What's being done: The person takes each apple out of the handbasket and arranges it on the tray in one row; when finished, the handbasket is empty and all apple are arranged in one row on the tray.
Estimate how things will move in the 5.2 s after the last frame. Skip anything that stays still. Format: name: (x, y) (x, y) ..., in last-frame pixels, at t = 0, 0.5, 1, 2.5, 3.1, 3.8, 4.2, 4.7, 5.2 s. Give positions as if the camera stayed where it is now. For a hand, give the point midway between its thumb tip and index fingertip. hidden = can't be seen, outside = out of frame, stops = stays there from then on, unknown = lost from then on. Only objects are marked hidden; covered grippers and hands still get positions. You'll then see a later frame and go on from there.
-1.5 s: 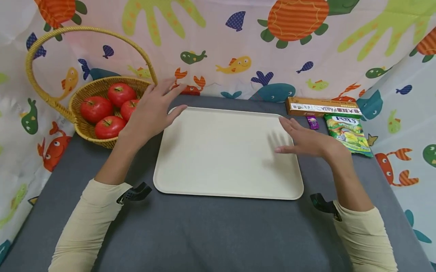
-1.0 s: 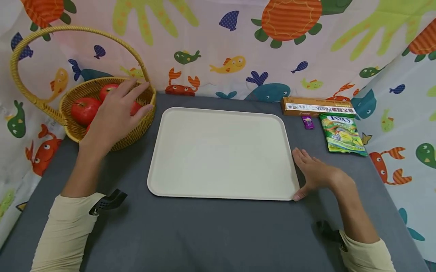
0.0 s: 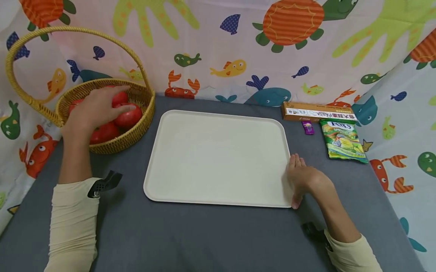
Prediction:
red apple: (129, 116) (130, 114) (130, 114) (126, 104) (177, 115) (253, 117) (267, 120) (272, 124) (277, 122)
left hand: (134, 97) (135, 109) (136, 114) (133, 108) (183, 122) (254, 121) (268, 124) (275, 124) (277, 121)

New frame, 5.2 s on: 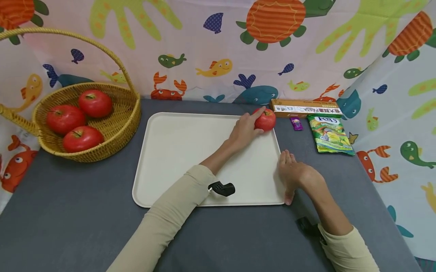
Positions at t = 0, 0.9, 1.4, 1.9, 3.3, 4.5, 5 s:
red apple: (83, 140) (83, 140) (83, 140) (83, 140) (83, 140) (84, 136) (81, 129)
left hand: (265, 119) (259, 115) (244, 114) (209, 107) (88, 124) (93, 133) (91, 124)

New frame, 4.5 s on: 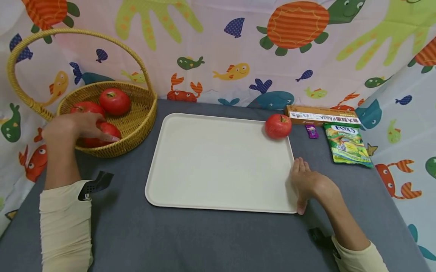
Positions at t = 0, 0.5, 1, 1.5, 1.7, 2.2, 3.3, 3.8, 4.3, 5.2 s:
red apple: (104, 133) (102, 126) (109, 118) (122, 112) (129, 110) (162, 112) (239, 116) (248, 121) stops
left hand: (112, 130) (111, 121) (119, 114) (130, 113) (136, 112) (167, 115) (245, 118) (253, 120) (257, 121) (253, 117)

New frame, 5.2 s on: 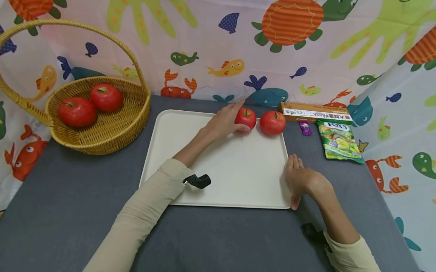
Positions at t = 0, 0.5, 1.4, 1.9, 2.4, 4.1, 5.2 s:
red apple: (76, 112) (76, 112) (76, 112) (76, 112) (76, 112) (88, 96) (185, 102)
left hand: (248, 114) (238, 107) (166, 74) (110, 65) (85, 82) (93, 90) (193, 103)

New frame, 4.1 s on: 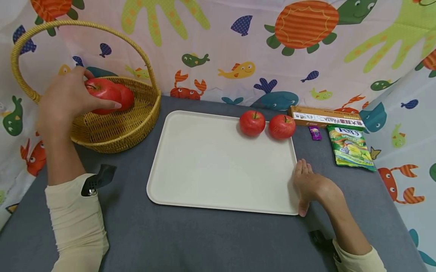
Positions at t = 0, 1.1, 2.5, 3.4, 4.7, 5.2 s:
red apple: (103, 96) (196, 104) (222, 120) stops
left hand: (106, 89) (203, 104) (220, 117) (205, 103) (151, 75) (116, 72)

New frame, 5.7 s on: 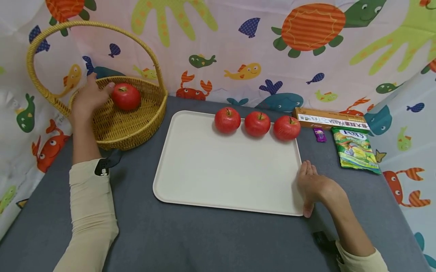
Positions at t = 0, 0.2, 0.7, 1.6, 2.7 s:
red apple: (126, 97) (126, 97) (129, 101) (127, 90) (183, 105)
left hand: (107, 78) (125, 86) (133, 95) (127, 81) (188, 99)

